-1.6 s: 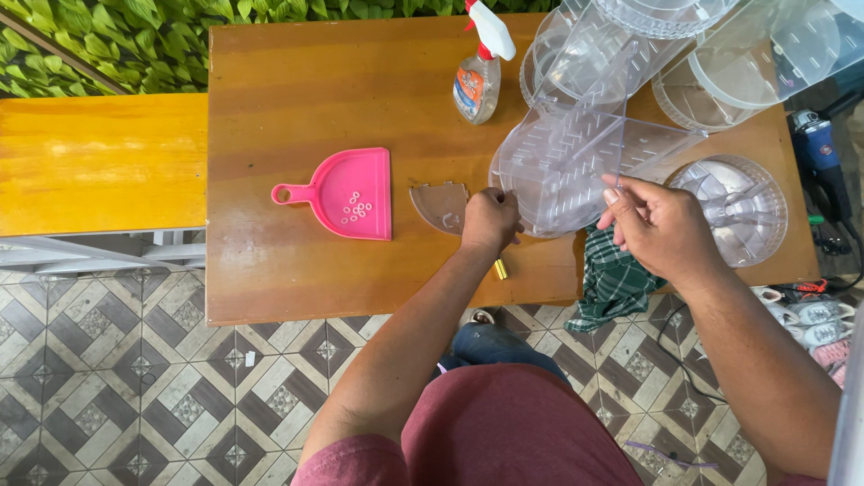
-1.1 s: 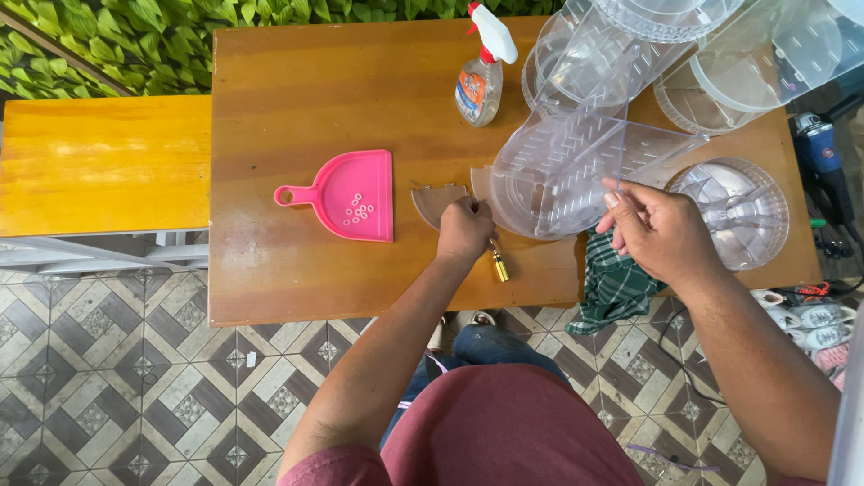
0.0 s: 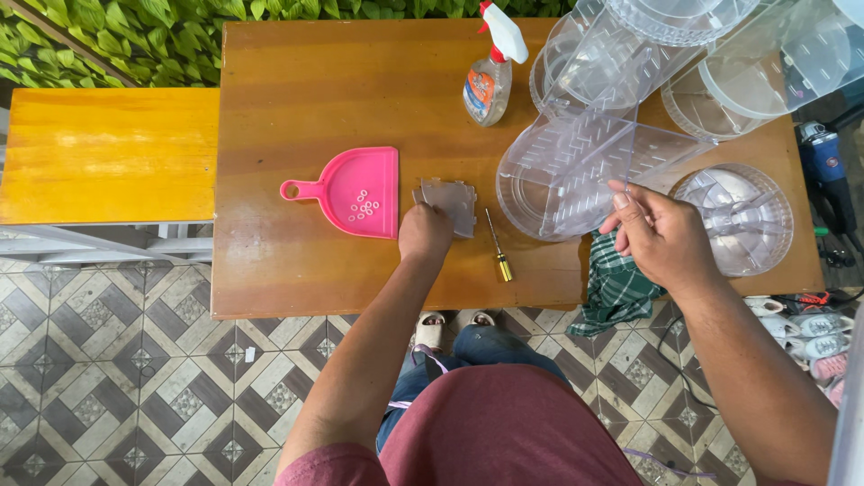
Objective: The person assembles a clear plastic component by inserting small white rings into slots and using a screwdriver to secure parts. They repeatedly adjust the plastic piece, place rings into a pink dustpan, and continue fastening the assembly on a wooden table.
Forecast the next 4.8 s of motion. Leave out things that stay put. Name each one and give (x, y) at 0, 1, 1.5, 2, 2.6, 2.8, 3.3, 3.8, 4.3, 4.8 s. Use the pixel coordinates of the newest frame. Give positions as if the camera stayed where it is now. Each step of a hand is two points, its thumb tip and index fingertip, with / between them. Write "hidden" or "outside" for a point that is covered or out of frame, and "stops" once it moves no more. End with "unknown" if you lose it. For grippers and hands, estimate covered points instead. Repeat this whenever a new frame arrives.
left hand: (437, 208)/(433, 223) (443, 210)/(416, 215) (453, 205)/(445, 218) (553, 192)/(554, 191) (556, 187)/(555, 189) (559, 182)/(560, 168) (557, 187)/(561, 190) (556, 184)/(565, 177) (554, 180)/(549, 181) (557, 186)/(552, 189)
right hand: (616, 200)/(606, 188) (644, 205)/(656, 178) (630, 184)/(627, 187) (616, 199)/(622, 205) (578, 207)/(569, 189) (580, 209)/(569, 191) (582, 210)/(569, 190) (571, 207)/(569, 190) (577, 205)/(564, 188) (581, 209)/(571, 188)

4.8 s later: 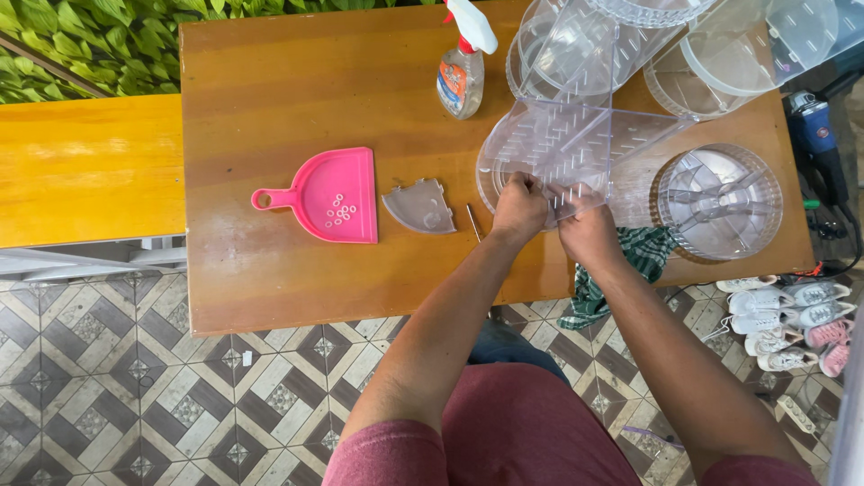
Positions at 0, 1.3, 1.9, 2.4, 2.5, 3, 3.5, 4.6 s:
clear plastic organizer with slotted dividers and round base: (562, 159) (571, 178) (559, 176) (526, 185) stops
left hand: (536, 183)/(532, 185) (594, 145)/(589, 146) (550, 148)/(544, 148) (399, 150)/(401, 150) (362, 160)/(362, 160) (296, 215)/(296, 215) (320, 245)/(306, 229) (305, 159)/(285, 154)
right hand: (560, 208)/(549, 186) (714, 158)/(717, 116) (662, 147)/(657, 107) (484, 145)/(475, 102) (441, 151)/(429, 114) (342, 200)/(337, 187) (337, 212)/(338, 198) (378, 146)/(377, 108)

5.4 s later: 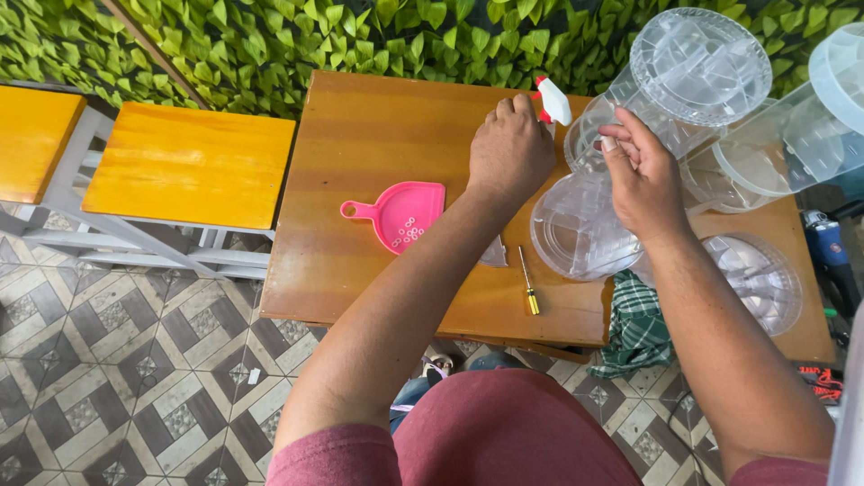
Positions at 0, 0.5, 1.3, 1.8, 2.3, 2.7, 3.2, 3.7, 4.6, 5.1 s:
clear plastic organizer with slotted dividers and round base: (601, 223) (626, 216) (630, 214) (630, 210) (632, 209) (623, 211) (615, 210) (617, 212) (610, 215) (610, 215)
clear quarter-circle plastic shelf: hidden hidden hidden hidden hidden hidden (612, 243) (619, 245) (600, 300) (562, 286)
left hand: (543, 128)/(522, 116) (613, 152)/(595, 137) (608, 176)/(601, 153) (597, 181)/(600, 145) (603, 171)/(603, 142) (591, 180)/(578, 135) (558, 200)/(549, 176) (555, 187)/(556, 184) (555, 297)/(556, 302) (521, 288)/(526, 277)
right hand: (607, 143)/(617, 111) (690, 168)/(702, 139) (693, 181)/(707, 156) (681, 186)/(698, 157) (691, 188)/(711, 159) (695, 219)/(738, 190) (629, 247)/(620, 251) (632, 245)/(625, 254) (612, 315)/(605, 314) (577, 300)/(571, 301)

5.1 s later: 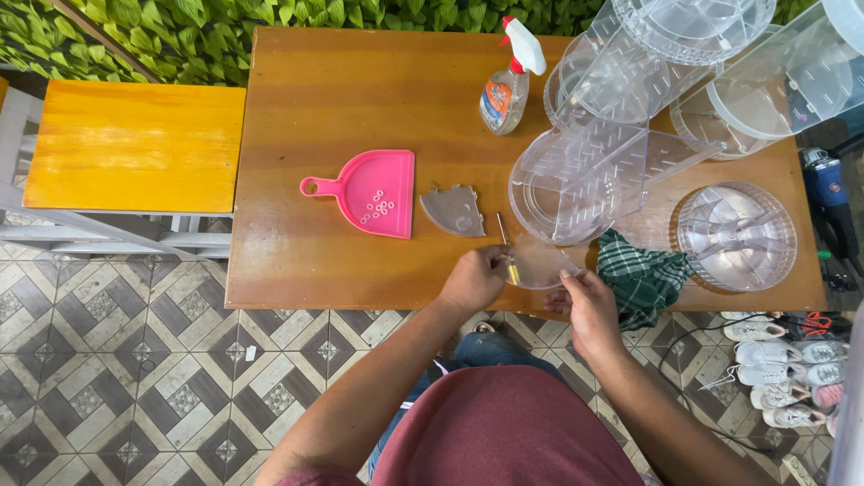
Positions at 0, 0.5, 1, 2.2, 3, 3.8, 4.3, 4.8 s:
clear plastic organizer with slotted dividers and round base: (594, 178) (594, 178) (594, 178) (594, 178) (598, 169) (597, 169) (589, 164) (583, 163)
clear quarter-circle plastic shelf: (543, 265) (470, 202) (453, 200) (472, 193) stops
left hand: (503, 266)/(508, 253) (436, 192)/(436, 186) (427, 203)/(425, 191) (510, 171)/(502, 149) (546, 160)/(544, 156) (534, 178)/(542, 151) (547, 198)/(546, 191) (578, 227)/(569, 221)
right hand: (563, 271)/(557, 273) (502, 224)/(499, 227) (484, 222)/(486, 222) (624, 268)/(618, 263) (667, 147)/(663, 140) (672, 223)/(671, 196) (628, 204)/(621, 199) (636, 175)/(635, 178)

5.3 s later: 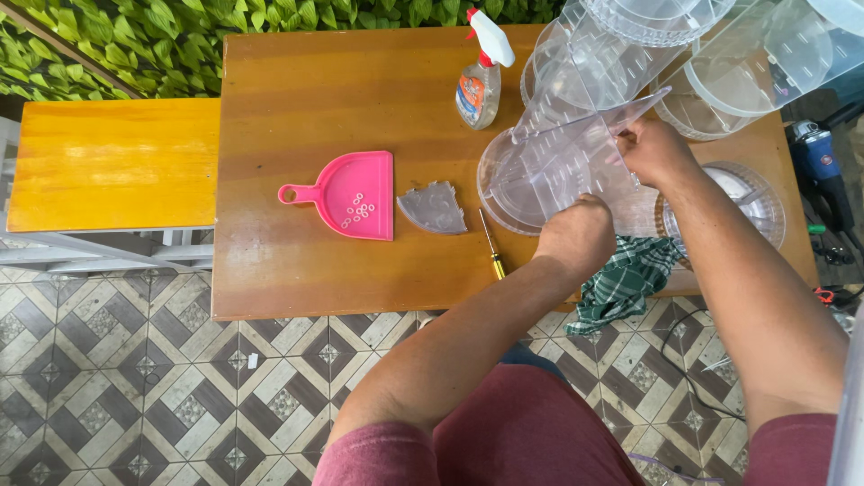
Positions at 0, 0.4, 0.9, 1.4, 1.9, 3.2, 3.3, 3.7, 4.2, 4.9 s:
clear quarter-circle plastic shelf: hidden hidden hidden (533, 204) (531, 210) (430, 206) stops
left hand: (591, 228)/(582, 216) (597, 228)/(584, 191) (491, 199)/(480, 194) (500, 205)/(496, 207) (498, 205)/(493, 209) (410, 202)/(401, 203) (411, 201)/(403, 201) (412, 205)/(402, 201) (431, 203)/(419, 191) (518, 189)/(514, 180)
right hand: (617, 142)/(617, 136) (611, 140)/(603, 122) (619, 222)/(610, 227) (547, 221)/(536, 222) (545, 228)/(535, 229) (458, 219)/(460, 223) (457, 220)/(462, 222) (459, 228)/(468, 229) (489, 254)/(494, 250) (601, 199)/(598, 191)

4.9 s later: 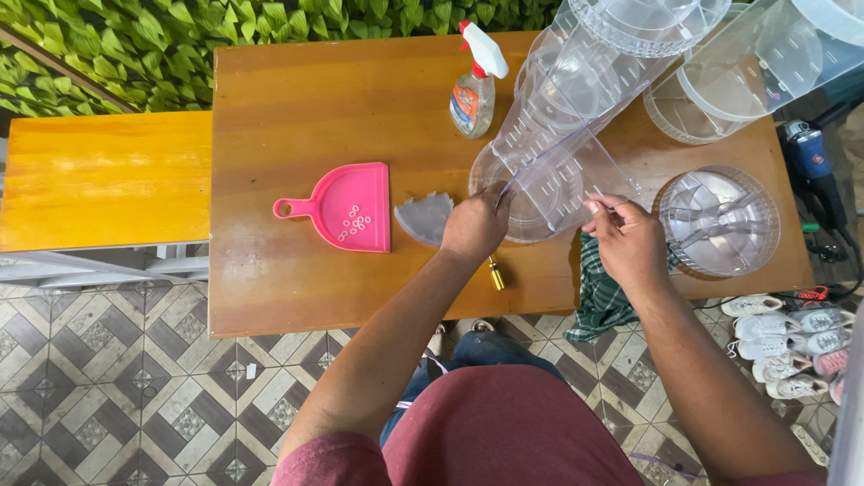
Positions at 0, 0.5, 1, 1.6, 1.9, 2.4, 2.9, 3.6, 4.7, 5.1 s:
clear plastic organizer with slotted dividers and round base: (547, 173) (544, 173) (543, 175) (545, 179) (546, 177) (558, 176) (593, 185) (641, 179) (615, 168) (593, 168)
left hand: (509, 197)/(505, 188) (509, 195)/(507, 190) (505, 202)/(503, 194) (483, 230)/(487, 214) (480, 234)/(484, 220) (494, 241)/(495, 232) (540, 245)/(538, 243) (510, 229)/(511, 218) (533, 224)/(527, 213) (537, 214)/(534, 214)
right hand: (591, 206)/(588, 198) (591, 205)/(588, 198) (589, 205)/(586, 201) (575, 223)/(571, 228) (567, 221)/(567, 221) (587, 218)/(582, 216) (639, 225)/(635, 203) (736, 210)/(746, 178) (715, 199)/(721, 156) (647, 214)/(636, 176)

